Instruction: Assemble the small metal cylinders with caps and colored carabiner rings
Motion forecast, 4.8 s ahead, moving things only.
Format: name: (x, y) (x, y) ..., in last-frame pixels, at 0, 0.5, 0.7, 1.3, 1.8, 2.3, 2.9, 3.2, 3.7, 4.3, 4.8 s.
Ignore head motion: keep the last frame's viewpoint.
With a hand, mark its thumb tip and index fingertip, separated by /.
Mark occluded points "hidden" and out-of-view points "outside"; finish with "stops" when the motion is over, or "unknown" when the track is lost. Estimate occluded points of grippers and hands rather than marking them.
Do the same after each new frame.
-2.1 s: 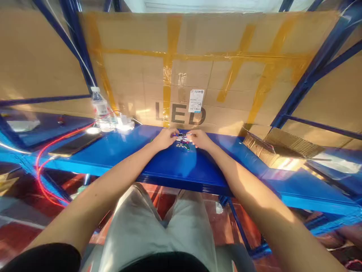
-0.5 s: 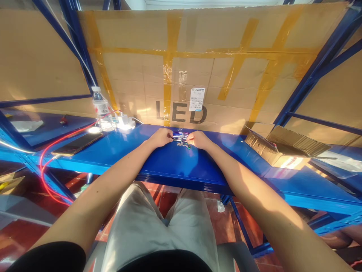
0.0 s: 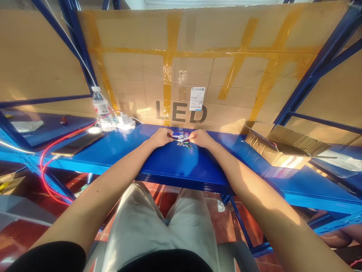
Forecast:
green carabiner ring: hidden (151, 144) (150, 144) (168, 139) (170, 140) (171, 141) hidden hidden hidden (185, 135) (181, 139)
left hand: (173, 139)/(172, 139) (163, 133)/(161, 135) (159, 139)/(153, 137) (170, 134)/(170, 131) (171, 136)/(171, 132) (173, 138)/(173, 134) (179, 142)/(181, 134) (179, 141)/(182, 133) (182, 137)/(184, 134) (181, 140)/(181, 136) (183, 145)/(179, 143)

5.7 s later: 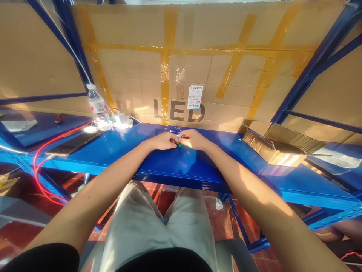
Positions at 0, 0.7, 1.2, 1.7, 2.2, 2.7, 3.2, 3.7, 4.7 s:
green carabiner ring: (180, 145) (183, 138) (185, 132) (183, 135) hidden hidden hidden (187, 126) (186, 127)
left hand: (176, 148)/(178, 146) (174, 146)/(177, 145) (173, 146)/(178, 144) (173, 144)/(175, 143) (183, 140)/(181, 135) (184, 134)/(186, 132) (184, 132)/(189, 127) (181, 131)/(183, 128) (179, 131)/(179, 124)
right hand: (179, 140)/(184, 142) (177, 143)/(184, 144) (180, 139)/(181, 137) (178, 145)/(185, 145) (185, 130)/(187, 131) (187, 128)/(189, 128) (188, 126)/(190, 124) (188, 125)/(189, 124) (185, 126)/(187, 126)

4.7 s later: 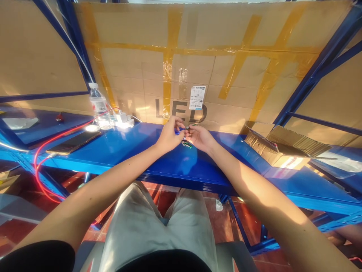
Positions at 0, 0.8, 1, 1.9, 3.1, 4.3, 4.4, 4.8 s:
left hand: (181, 132)/(181, 124) (182, 130)/(180, 124) (182, 130)/(180, 123) (179, 133)/(182, 130) (166, 143)/(166, 142) (187, 137)/(188, 136) stops
right hand: (187, 126)/(189, 126) (189, 124)/(190, 122) (189, 125)/(189, 123) (185, 133)/(188, 131) (182, 141)/(182, 136) (187, 139)/(186, 135) stops

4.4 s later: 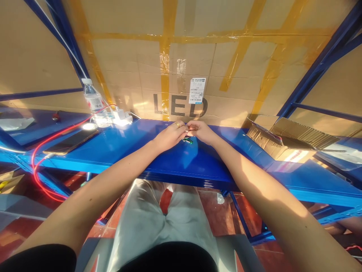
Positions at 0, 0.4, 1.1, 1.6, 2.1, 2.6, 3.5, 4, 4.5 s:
left hand: (187, 133)/(189, 132) (187, 134)/(189, 134) (182, 130)/(183, 127) (177, 139)/(177, 140) (180, 139)/(177, 140) (177, 142)/(177, 141) (179, 134)/(180, 134) (185, 132)/(187, 133) (186, 132)/(187, 133)

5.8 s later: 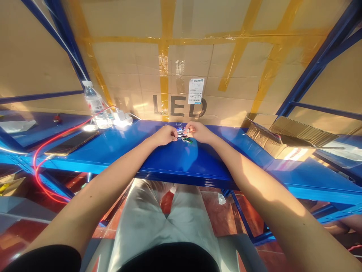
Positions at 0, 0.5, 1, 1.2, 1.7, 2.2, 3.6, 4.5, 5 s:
left hand: (177, 140)/(177, 139) (176, 139)/(177, 140) (183, 132)/(185, 131) (184, 132)/(186, 132) (183, 131)/(185, 131) (179, 124)/(177, 122) (174, 125)/(172, 119) (179, 126)/(174, 125) (173, 119)/(173, 122)
right hand: (187, 136)/(187, 132) (186, 137)/(188, 132) (184, 136)/(189, 132) (185, 136)/(189, 131) (182, 135)/(186, 130) (181, 135)/(180, 127) (183, 134)/(185, 134) (179, 136)/(182, 132) (175, 136)/(184, 138)

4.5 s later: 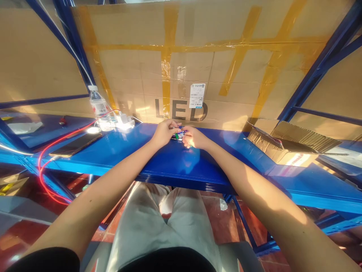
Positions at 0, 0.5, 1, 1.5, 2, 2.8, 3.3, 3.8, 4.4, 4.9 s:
green carabiner ring: (177, 137) (180, 129) (181, 130) hidden hidden hidden hidden hidden hidden hidden
left hand: (180, 130)/(175, 129) (174, 123)/(174, 125) (166, 138)/(166, 139) (181, 130)/(183, 131) (179, 128)/(180, 128) (182, 131)/(184, 133) (182, 133)/(183, 129) (181, 126)/(181, 126) (185, 132)/(182, 134) (183, 133)/(185, 134)
right hand: (180, 139)/(182, 135) (176, 139)/(185, 141) (183, 139)/(188, 141) (185, 139)/(189, 140) (186, 138)/(189, 139) (188, 136)/(190, 138) (187, 136)/(188, 137) (184, 134)/(186, 129) (187, 127)/(187, 127) (190, 131)/(188, 133)

